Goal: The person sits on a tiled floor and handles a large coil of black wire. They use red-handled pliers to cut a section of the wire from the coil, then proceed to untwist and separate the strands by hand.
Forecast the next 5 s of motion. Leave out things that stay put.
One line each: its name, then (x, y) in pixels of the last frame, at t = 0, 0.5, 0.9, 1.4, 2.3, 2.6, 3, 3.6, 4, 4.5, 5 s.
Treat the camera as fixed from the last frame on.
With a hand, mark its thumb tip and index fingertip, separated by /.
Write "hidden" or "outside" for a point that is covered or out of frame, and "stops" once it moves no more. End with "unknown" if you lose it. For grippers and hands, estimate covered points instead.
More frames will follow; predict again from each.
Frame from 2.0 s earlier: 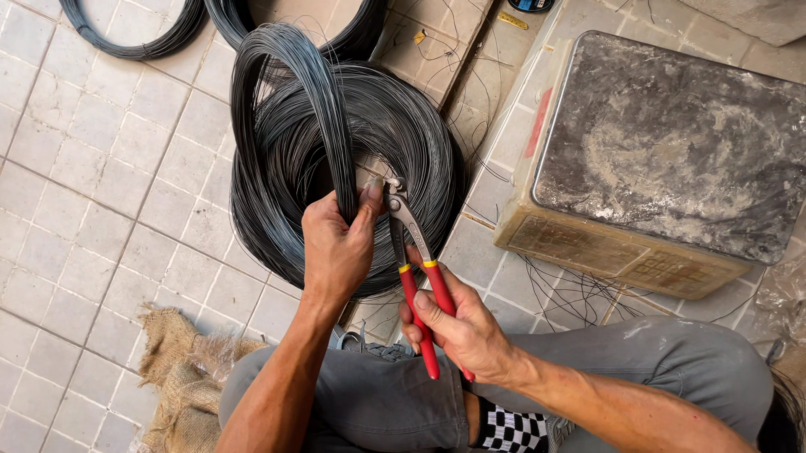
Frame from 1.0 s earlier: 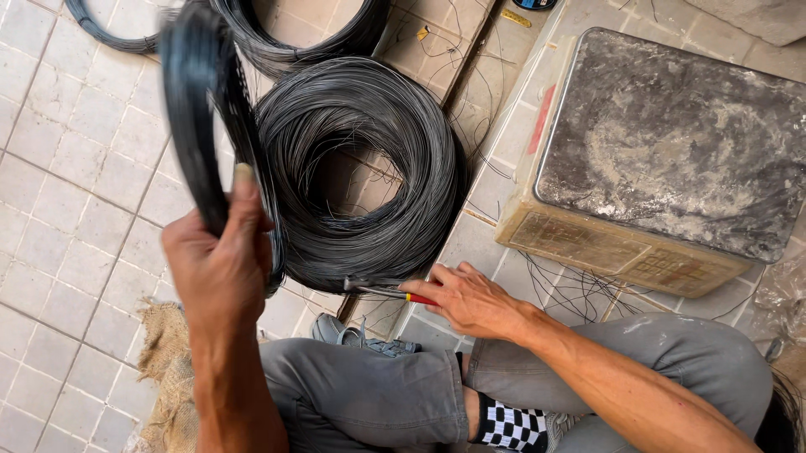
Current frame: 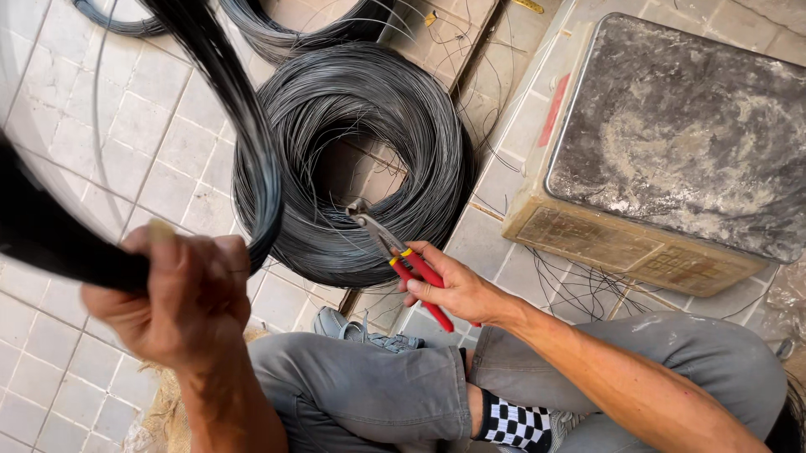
red-handled pliers: (405, 260) (367, 279) (355, 294) (361, 281) (385, 287) (381, 291) (377, 288) (390, 280) (390, 285) (381, 296) (396, 262)
small loose coil of black wire: (126, 145) (137, 167) (145, 164) (144, 156) (142, 148) (143, 149) (144, 149) (138, 150) (158, 142) (154, 135) (137, 144)
left hand: (182, 237)/(181, 284) (173, 265)/(195, 313) (191, 263)/(206, 305) (222, 248)/(216, 266) (206, 227)/(217, 264) (220, 223)/(225, 243) (222, 225)/(229, 235) (228, 221)/(233, 257) (247, 208)/(254, 254) (237, 199)/(258, 234) (218, 203)/(242, 239)
right hand: (410, 284)/(397, 253) (377, 285)/(352, 263) (372, 301)/(338, 278) (366, 309)/(357, 268) (394, 317)/(377, 275) (393, 320)/(375, 279) (396, 314)/(375, 274) (399, 311)/(387, 268) (399, 313)/(387, 275) (394, 318)/(371, 282) (418, 290)/(390, 252)

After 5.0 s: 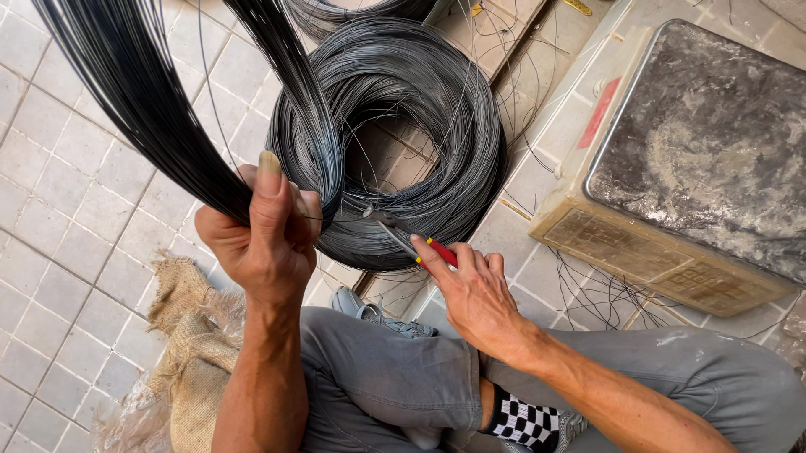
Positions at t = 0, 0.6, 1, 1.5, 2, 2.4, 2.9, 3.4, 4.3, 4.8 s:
red-handled pliers: (422, 249) (420, 250) (420, 257) (420, 267) (416, 254) (419, 247) (416, 250) (418, 247) (479, 273) (479, 273)
small loose coil of black wire: (201, 94) (210, 95) (212, 97) (213, 98) (212, 100) (214, 100) (211, 103) (201, 101) (291, 108) (434, 83)
left hand: (271, 165)/(290, 206) (286, 170)/(303, 209) (289, 171)/(305, 207) (292, 173)/(306, 211) (289, 173)/(304, 214) (293, 174)/(306, 214) (289, 172)/(302, 212) (280, 172)/(296, 210) (363, 230)/(346, 276) (478, 246)/(442, 265)
right hand: (440, 280)/(417, 239) (454, 282)/(414, 240) (457, 285)/(414, 243) (424, 287)/(410, 252) (429, 280)/(410, 240) (434, 272)/(413, 232) (432, 270)/(410, 237) (431, 268)/(412, 233) (484, 185)/(471, 191) outside

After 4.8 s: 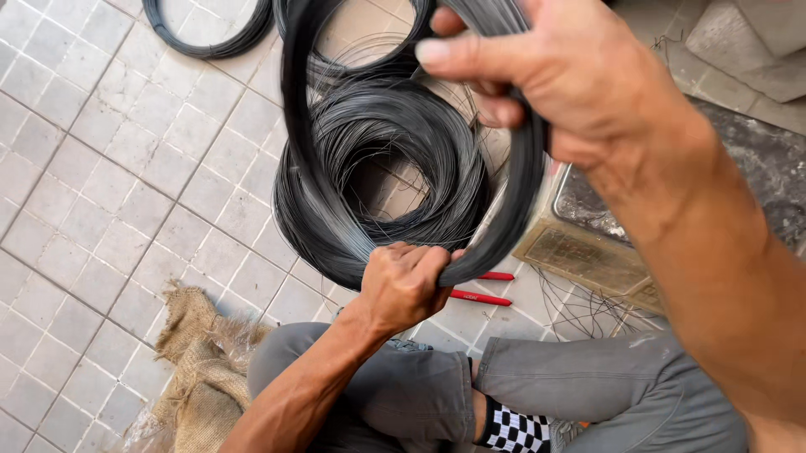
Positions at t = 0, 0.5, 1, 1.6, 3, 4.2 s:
small loose coil of black wire: (413, 126) (431, 131) (394, 151) (383, 204) (400, 238) (223, 156)
left hand: (460, 258)/(430, 277) (443, 284)/(467, 238) (405, 304)/(403, 300) (414, 308)/(423, 273) (264, 204)/(271, 255) (225, 198)/(230, 243)
right hand: (424, 54)/(445, 31) (606, 111)/(606, 101) (544, 155)/(548, 142) (522, 225)/(492, 197) (553, 269)/(549, 290) (446, 258)/(480, 269)

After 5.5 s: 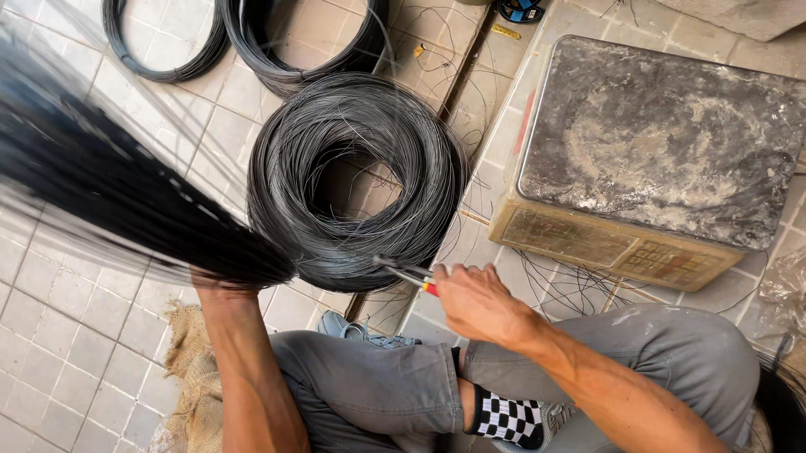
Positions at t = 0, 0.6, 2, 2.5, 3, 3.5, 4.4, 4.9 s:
red-handled pliers: (428, 284) (404, 273) (403, 216) (325, 212) (322, 215) (326, 221) (433, 265) (452, 275)
small loose coil of black wire: (132, 182) (134, 180) (145, 200) (173, 192) (155, 182) (154, 184) (248, 132) (290, 131)
left hand: (232, 210)/(238, 219) (215, 212)/(236, 202) (261, 197)/(262, 238) (276, 193)/(274, 237) (276, 196)/(276, 236) (275, 198)/(276, 237) (275, 194)/(269, 235) (267, 198)/(267, 241)
right hand: (460, 301)/(441, 274) (412, 301)/(389, 263) (394, 235)/(404, 244) (317, 222)/(322, 227) (315, 227)/(321, 233) (314, 222)/(324, 237) (417, 279)/(415, 230) (362, 185)/(372, 227)

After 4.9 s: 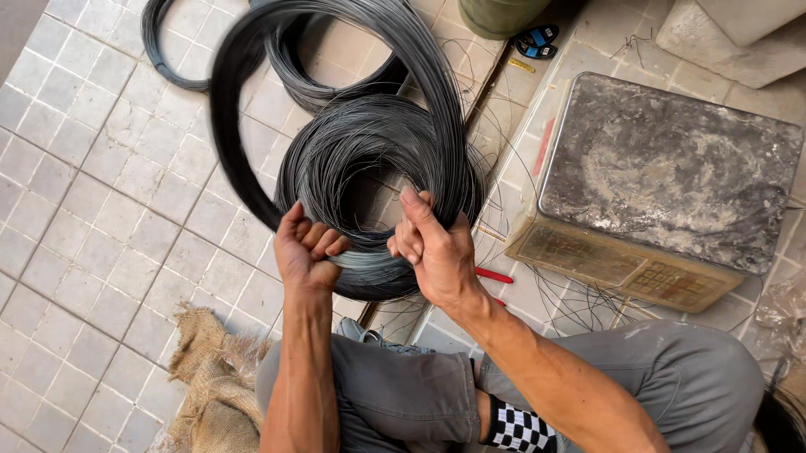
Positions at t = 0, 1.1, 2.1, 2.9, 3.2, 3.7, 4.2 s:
small loose coil of black wire: (338, 138) (672, 179) (663, 173) (669, 176) (659, 177) (674, 178) (640, 200)
left hand: (300, 201)/(295, 242) (589, 177)/(593, 215) (490, 187)/(484, 176) (341, 147)/(336, 141) (296, 184)/(297, 174) (342, 138)/(322, 133) (592, 167)/(576, 194)
right hand: (406, 190)/(413, 230) (712, 235)/(717, 267) (676, 257)/(660, 290) (585, 261)/(600, 245) (581, 269)/(605, 249) (592, 251)/(608, 258) (554, 275)/(578, 277)

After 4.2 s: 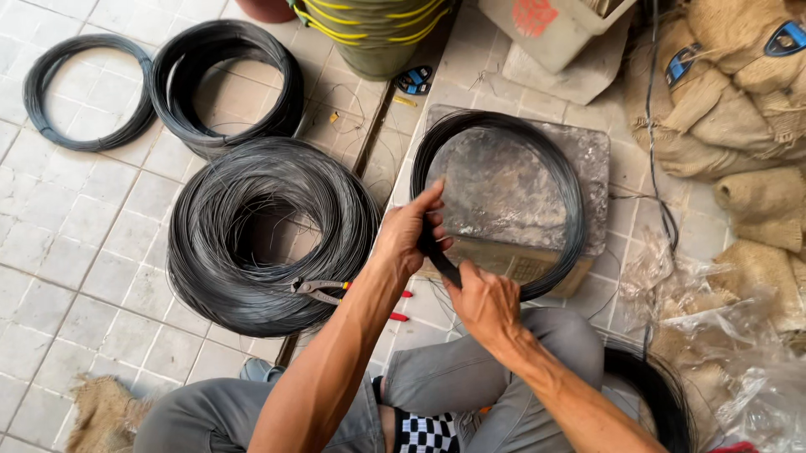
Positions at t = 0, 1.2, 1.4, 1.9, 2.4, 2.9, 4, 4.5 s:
small loose coil of black wire: (499, 205) (321, 289) (320, 291) (302, 307) (246, 324) (257, 319) (289, 276) (329, 269)
left hand: (446, 182)/(443, 206) (259, 260)/(252, 277) (261, 246)/(255, 275) (237, 282)/(120, 274) (231, 306)/(248, 358) (251, 298)/(236, 359) (226, 220)/(319, 236) (362, 351)/(330, 375)
right hand: (445, 281)/(465, 280) (354, 283)/(382, 289) (352, 296)/(378, 307) (359, 333)/(383, 359) (293, 386)/(315, 388) (335, 387)/(353, 357) (311, 293)/(309, 321) (346, 204)/(336, 228)

